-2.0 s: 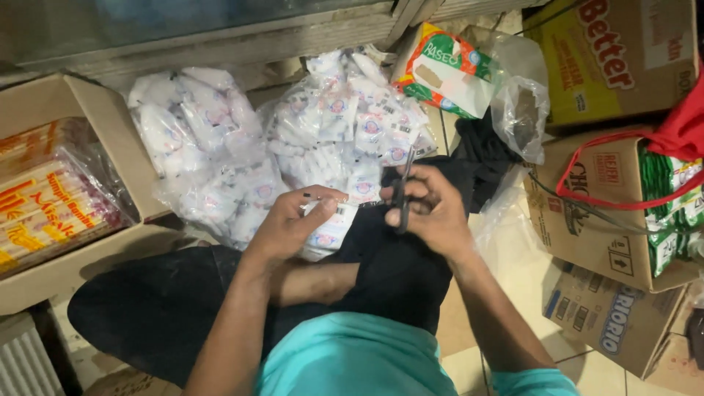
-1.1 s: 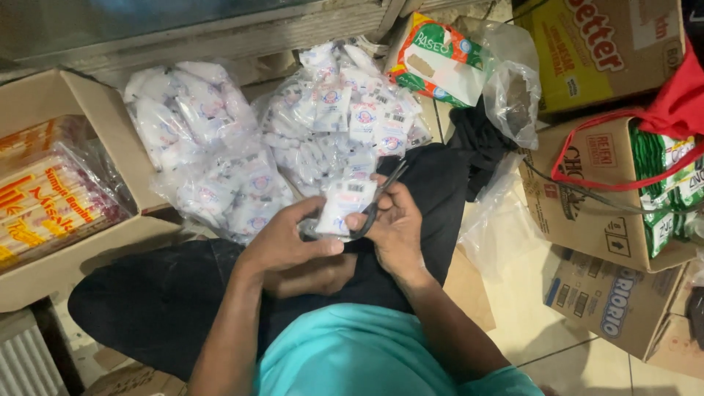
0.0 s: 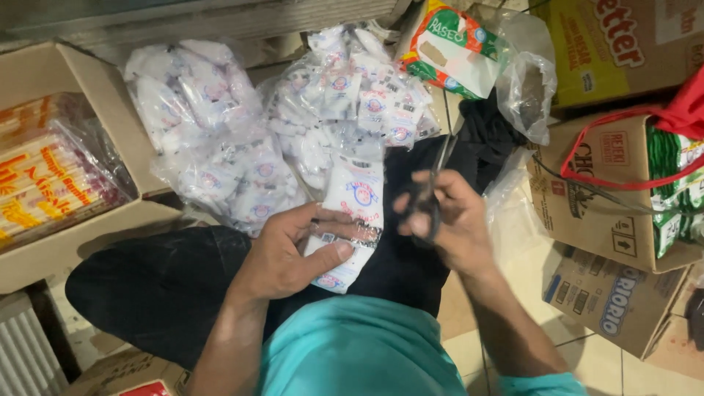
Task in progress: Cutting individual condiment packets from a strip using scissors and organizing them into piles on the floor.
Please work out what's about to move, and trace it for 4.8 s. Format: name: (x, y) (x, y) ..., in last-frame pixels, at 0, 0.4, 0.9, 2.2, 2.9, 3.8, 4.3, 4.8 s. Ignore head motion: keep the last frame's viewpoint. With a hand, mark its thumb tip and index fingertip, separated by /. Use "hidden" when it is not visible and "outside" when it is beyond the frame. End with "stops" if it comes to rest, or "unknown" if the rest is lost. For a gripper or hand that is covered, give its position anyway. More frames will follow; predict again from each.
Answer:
black-handled scissors: (430, 196) (428, 294) (418, 290) (411, 278) (404, 256) (370, 181) (365, 166) (380, 152)
strip of white condiment packets: (348, 222) (360, 230) (359, 231) (369, 243) (366, 235) (329, 198) (336, 193) (335, 194)
left hand: (349, 252)/(352, 227) (348, 284)/(352, 236) (349, 286)/(352, 250) (374, 281)/(373, 252) (384, 267)/(386, 233) (354, 190)/(357, 155) (347, 158)/(346, 156) (336, 207)/(336, 202)
right hand: (412, 221)/(418, 178) (432, 323)/(411, 277) (434, 334)/(397, 278) (418, 302)/(422, 270) (407, 276)/(412, 249) (374, 193)/(386, 170) (343, 185)/(376, 151) (360, 158)/(388, 144)

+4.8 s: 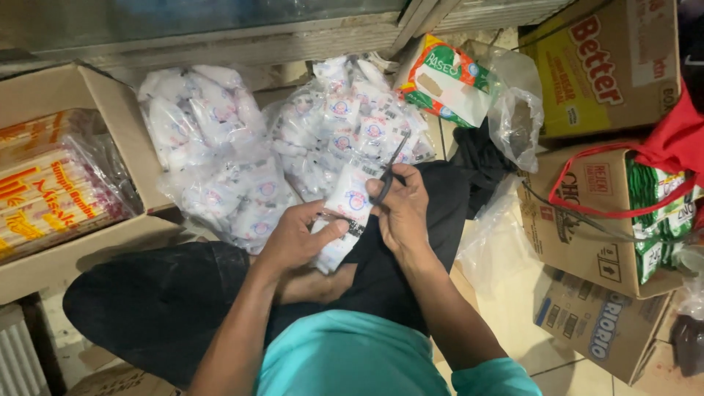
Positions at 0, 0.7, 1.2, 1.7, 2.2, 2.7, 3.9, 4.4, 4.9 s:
black-handled scissors: (387, 177) (453, 223) (433, 303) (424, 299) (420, 296) (416, 292) (406, 281) (391, 256) (372, 212)
strip of white condiment packets: (343, 216) (363, 228) (378, 241) (382, 241) (380, 241) (382, 243) (388, 253) (371, 237) (335, 217)
left hand: (345, 229)/(344, 223) (348, 256)/(359, 242) (357, 280)/(366, 206) (360, 281)/(368, 206) (359, 279)/(365, 205) (362, 284)/(371, 208) (381, 292)/(389, 213) (374, 264)/(378, 196) (349, 209)/(339, 158)
right hand: (368, 182)/(395, 169) (452, 255)/(452, 216) (457, 348)/(444, 305) (444, 340)/(430, 296) (430, 327)/(431, 298) (423, 323)/(431, 294) (414, 309)/(425, 279) (397, 278)/(409, 254) (367, 220)/(379, 201)

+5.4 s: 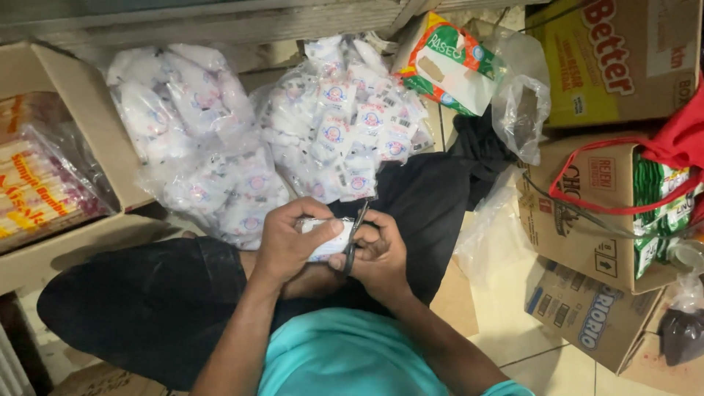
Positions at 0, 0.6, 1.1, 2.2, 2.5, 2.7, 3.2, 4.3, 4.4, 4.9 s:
black-handled scissors: (353, 240) (384, 218) (403, 226) (419, 327) (408, 323) (405, 321) (403, 320) (397, 311) (396, 312) (392, 305)
strip of white condiment packets: (328, 239) (352, 228) (351, 251) (353, 265) (358, 268) (361, 266) (359, 266) (363, 271) stops
left hand: (341, 226)/(329, 217) (352, 260)/(345, 250) (343, 267)/(345, 249) (339, 317)/(332, 240) (340, 323)/(341, 241) (343, 324)/(345, 242) (342, 326)/(343, 242) (349, 326)/(356, 240) (354, 331)/(358, 245) (358, 327)/(361, 241)
right hand: (329, 263)/(361, 212) (362, 232)/(393, 211) (375, 246)/(409, 220) (434, 362)/(420, 320) (426, 360)/(411, 318) (422, 360)/(408, 318) (420, 358)/(408, 318) (406, 336)/(417, 310) (402, 346)/(408, 309) (402, 326)/(423, 306)

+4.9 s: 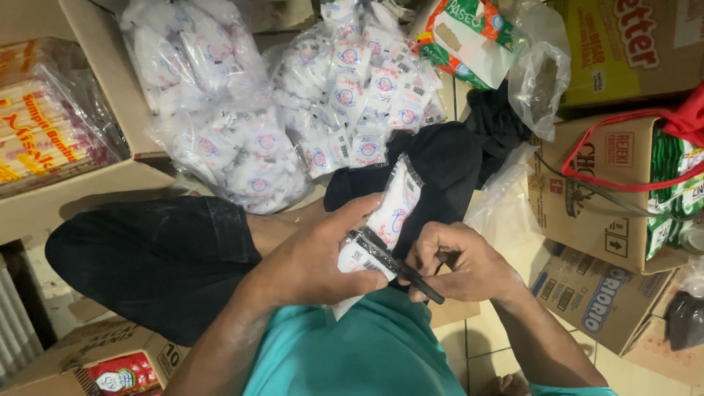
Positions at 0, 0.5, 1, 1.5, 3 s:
black-handled scissors: (404, 270) (409, 264) (405, 258) (414, 261) (393, 230)
strip of white condiment packets: (377, 235) (369, 233) (378, 234) (377, 232) (365, 214)
left hand: (371, 284)/(376, 202) (384, 262)/(379, 188) (389, 267)/(387, 189) (383, 260)/(385, 184) (386, 236)/(385, 162)
right hand: (412, 291)/(435, 271) (421, 293)/(426, 268) (411, 282)/(416, 258) (419, 287)/(425, 265) (395, 251)/(405, 229)

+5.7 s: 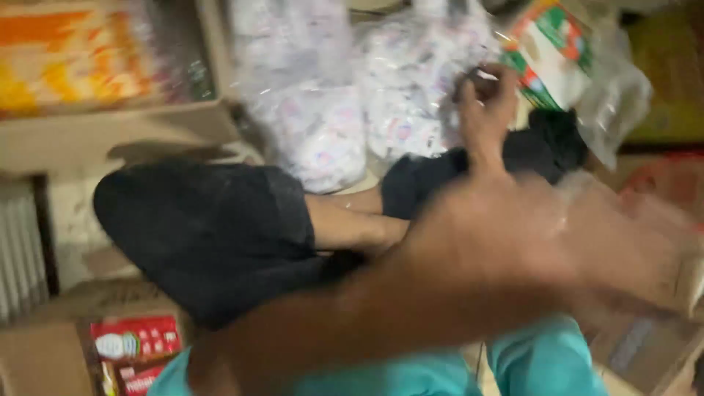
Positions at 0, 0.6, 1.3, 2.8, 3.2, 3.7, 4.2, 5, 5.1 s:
black-handled scissors: (480, 82) (501, 95) (510, 87) (537, 102) (580, 182) (613, 279) (613, 258) (519, 165) (520, 164)
clear plastic bag of white packets: (387, 72) (404, 79) (424, 71) (490, 81) (491, 68) (436, 70) (443, 76) (475, 55) (470, 49)
right hand: (458, 87)/(470, 74) (491, 92)/(512, 88) (497, 88)/(517, 82) (526, 103)/(548, 89) (551, 194)/(589, 181) (597, 286)/(645, 276) (602, 266)/(651, 251) (501, 169)/(534, 151) (504, 168)/(535, 149)

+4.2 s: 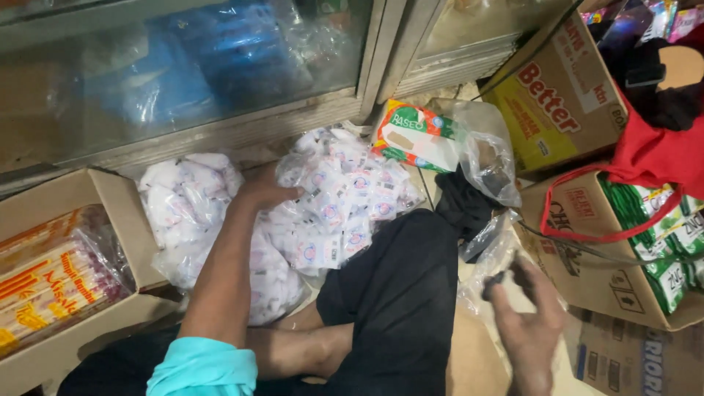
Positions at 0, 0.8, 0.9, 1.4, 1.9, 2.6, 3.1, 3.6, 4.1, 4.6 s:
black-handled scissors: (497, 279) (377, 234) (378, 232) (359, 206) (339, 213) (327, 229) (274, 371) (244, 342) (246, 343) (250, 345)
clear plastic bag of white packets: (305, 187) (270, 186) (261, 186) (242, 237) (222, 246) (204, 254) (216, 251) (221, 246) stops
left hand: (298, 196)/(286, 167) (270, 139)/(266, 160) (244, 143)/(241, 161) (209, 211)/(207, 221) (214, 267)/(203, 279) (224, 309)/(219, 318) (215, 314)/(217, 316) (214, 315)/(212, 307) stops
right hand: (493, 290)/(521, 260) (364, 244)/(385, 217) (365, 242)/(385, 215) (351, 208)/(363, 190) (328, 224)/(340, 201) (318, 246)/(322, 215) (285, 374)/(260, 363) (248, 348)/(232, 336) (249, 356)/(236, 338) (257, 351)/(243, 343)

